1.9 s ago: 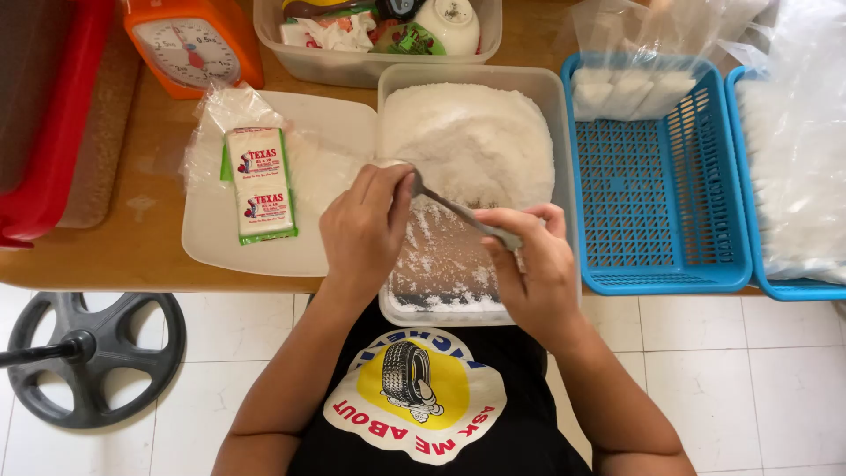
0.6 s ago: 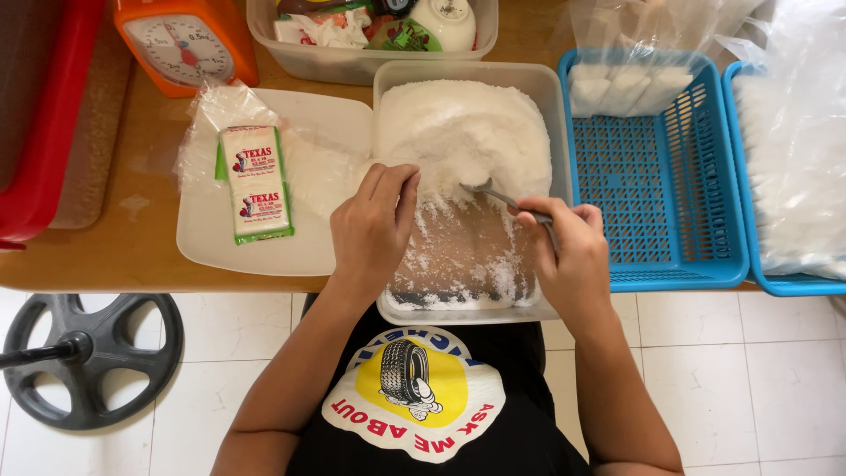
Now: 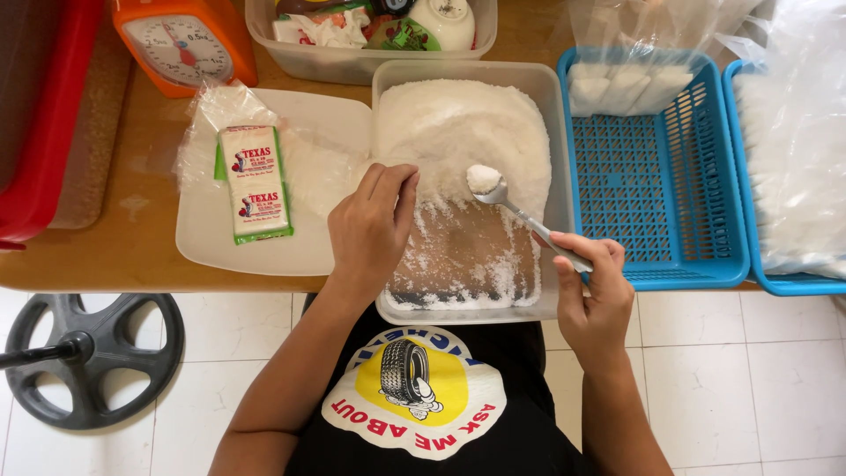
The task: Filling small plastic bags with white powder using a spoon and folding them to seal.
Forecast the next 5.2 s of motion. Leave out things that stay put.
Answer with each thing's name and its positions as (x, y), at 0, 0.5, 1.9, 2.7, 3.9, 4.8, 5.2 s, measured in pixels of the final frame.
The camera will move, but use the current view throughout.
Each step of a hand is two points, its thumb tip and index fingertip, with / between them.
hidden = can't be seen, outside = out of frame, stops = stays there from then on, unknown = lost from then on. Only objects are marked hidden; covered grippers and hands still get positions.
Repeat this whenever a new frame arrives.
metal spoon: (526, 221) (505, 222) (520, 258) (504, 209) (473, 215) (543, 247) (512, 217)
right hand: (560, 257)/(552, 240) (557, 260)/(547, 241) (543, 278)/(536, 267) (522, 232)/(516, 219) (508, 249)/(498, 227) (565, 271)/(563, 259) (526, 239)/(525, 229)

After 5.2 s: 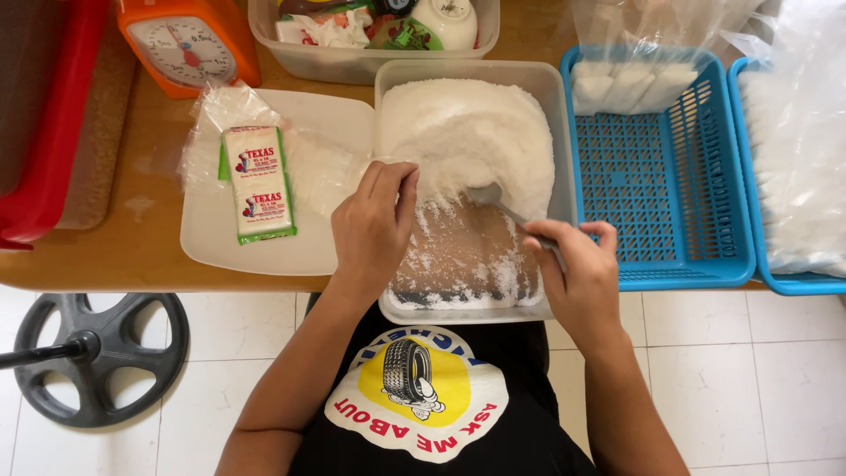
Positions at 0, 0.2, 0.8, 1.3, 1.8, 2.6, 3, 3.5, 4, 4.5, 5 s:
metal spoon: (514, 217) (507, 194) (528, 221) (496, 217) (438, 200) (424, 205) (453, 200) (416, 190) (414, 171) (525, 243) (494, 203)
small clear plastic bag: hidden hidden hidden hidden (377, 168) (372, 168) (390, 176) (370, 178) (359, 177) (405, 183) (415, 185)
left hand: (413, 173)/(413, 172) (413, 173)/(413, 170) (412, 172)/(412, 170) (412, 173)/(412, 170) (377, 157)/(377, 153) (370, 146)/(371, 146) (394, 156)/(393, 158) (366, 154)/(371, 154) (349, 144)/(355, 143) (413, 174)/(415, 171) (424, 178)/(425, 176)
right hand: (529, 239)/(527, 229) (524, 211)/(519, 203) (568, 258)/(558, 241) (546, 251)/(536, 232) (469, 237)/(462, 215) (446, 246)/(441, 224) (480, 234)/(475, 209) (437, 214)/(434, 208) (431, 209)/(437, 205) (543, 265)/(536, 254) (511, 225)/(501, 212)

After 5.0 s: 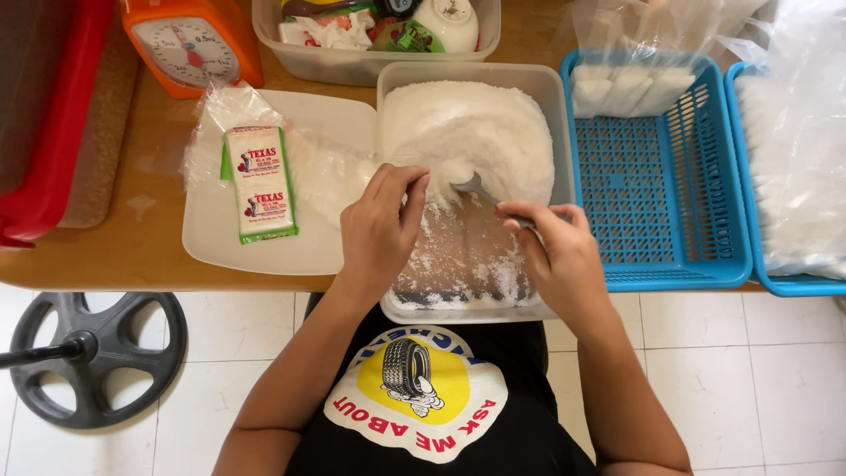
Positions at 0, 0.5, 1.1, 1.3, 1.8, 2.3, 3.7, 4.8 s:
metal spoon: (494, 204) (520, 214) (507, 227) (501, 232) (478, 226) (408, 206) (516, 210) (515, 225)
small clear plastic bag: (416, 185) (416, 183) (418, 180) (417, 180) (414, 169) (381, 166) (418, 181) (424, 183)
left hand: (425, 178)/(427, 176) (422, 177)/(423, 177) (420, 176)/(422, 170) (419, 173)/(420, 167) (425, 180)/(423, 180) (372, 165)/(375, 157) (422, 177)/(424, 175) (428, 180)/(427, 176)
right hand: (512, 226)/(501, 213) (549, 255)/(540, 236) (559, 278)/(543, 255) (548, 281)/(533, 257) (510, 270)/(497, 240) (441, 244)/(421, 243) (535, 231)/(528, 215) (565, 261)/(556, 240)

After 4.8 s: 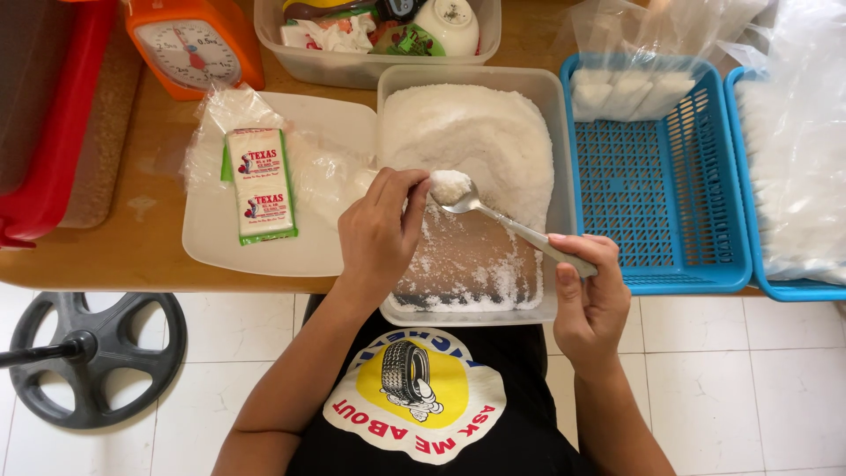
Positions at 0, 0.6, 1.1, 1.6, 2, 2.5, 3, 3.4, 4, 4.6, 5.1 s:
metal spoon: (516, 227) (468, 227) (514, 145) (556, 155) (568, 182) stops
small clear plastic bag: (424, 185) (422, 186) (356, 168) (355, 103) (494, 126) (583, 62) (517, 153) (503, 148) (509, 187) (505, 211) (468, 181)
left hand: (428, 182)/(428, 178) (426, 184)/(428, 181) (346, 131)/(335, 89) (302, 8)/outside (498, 91)/(487, 26) (612, 259)/(686, 118) (518, 239)/(523, 208) (504, 234)/(512, 204) (475, 253)/(486, 222) (481, 263)/(497, 226) (432, 228)/(425, 225)
right hand: (565, 265)/(556, 243) (491, 258)/(482, 236) (590, 192)/(564, 188) (595, 161)/(572, 160) (560, 200)/(603, 128) (479, 243)/(487, 235) (468, 276)/(468, 258) (461, 274)/(468, 258) (603, 126)/(609, 126) (542, 164)/(529, 152) (562, 154)/(545, 152)

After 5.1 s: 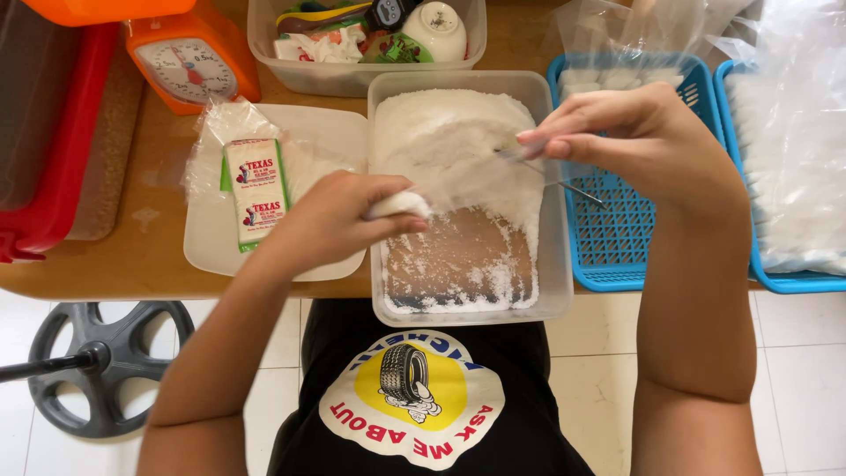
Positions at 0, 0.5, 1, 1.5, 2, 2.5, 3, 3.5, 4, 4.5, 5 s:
small clear plastic bag: (456, 181) (421, 169) (420, 155) (421, 139) (424, 131) (422, 132) stops
left hand: (424, 229)/(418, 227) (375, 197)/(341, 191) (372, 173)/(345, 168) (366, 151)/(356, 132) (370, 134)/(352, 123) (369, 136)/(347, 118) (368, 137)/(342, 115) (368, 132)/(346, 116) (364, 116)/(348, 111) (367, 120)/(351, 115) (353, 138)/(338, 114)
right hand: (544, 151)/(529, 150) (478, 165)/(481, 165) (474, 156)/(478, 159) (471, 149)/(482, 148) (466, 146)/(484, 147) (464, 150)/(481, 150) (463, 149)/(480, 150) (464, 148)/(480, 149) (461, 152)/(474, 149) stops

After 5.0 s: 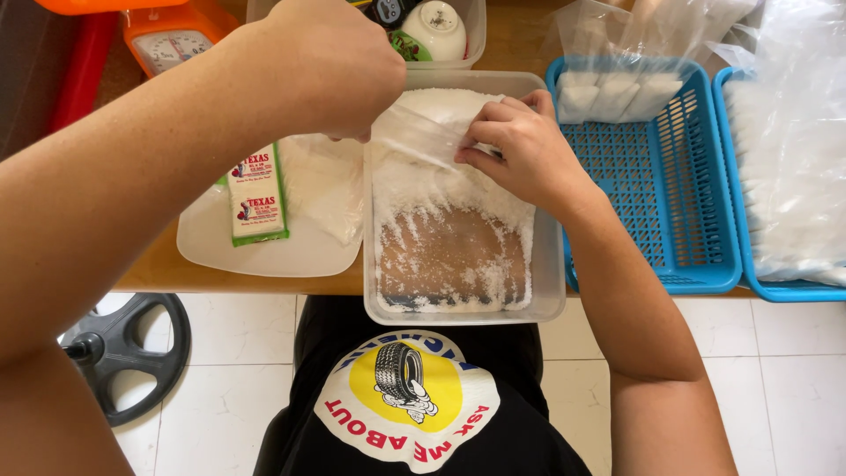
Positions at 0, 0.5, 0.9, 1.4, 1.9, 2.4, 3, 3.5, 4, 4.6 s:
small clear plastic bag: (416, 134) (418, 133) (420, 133) (420, 133) (402, 144) (425, 87) (436, 86) (445, 102) (429, 101) (432, 101)
left hand: (353, 136)/(338, 111) (348, 140)/(334, 116) (351, 146)/(327, 133) (349, 143)/(330, 126) (331, 163)/(324, 175) (450, 134)/(460, 114) (466, 146)/(458, 118) (472, 162)/(463, 111) (453, 155)/(442, 107) (460, 148)/(459, 121)
right hand: (455, 154)/(471, 154) (456, 155)/(476, 155) (456, 154)/(473, 154) (455, 155)/(470, 155) (468, 144)/(475, 145) (456, 181)/(455, 112) (443, 179)/(444, 186) (445, 182)/(457, 205) (448, 163)/(464, 184) (435, 191)/(456, 197)

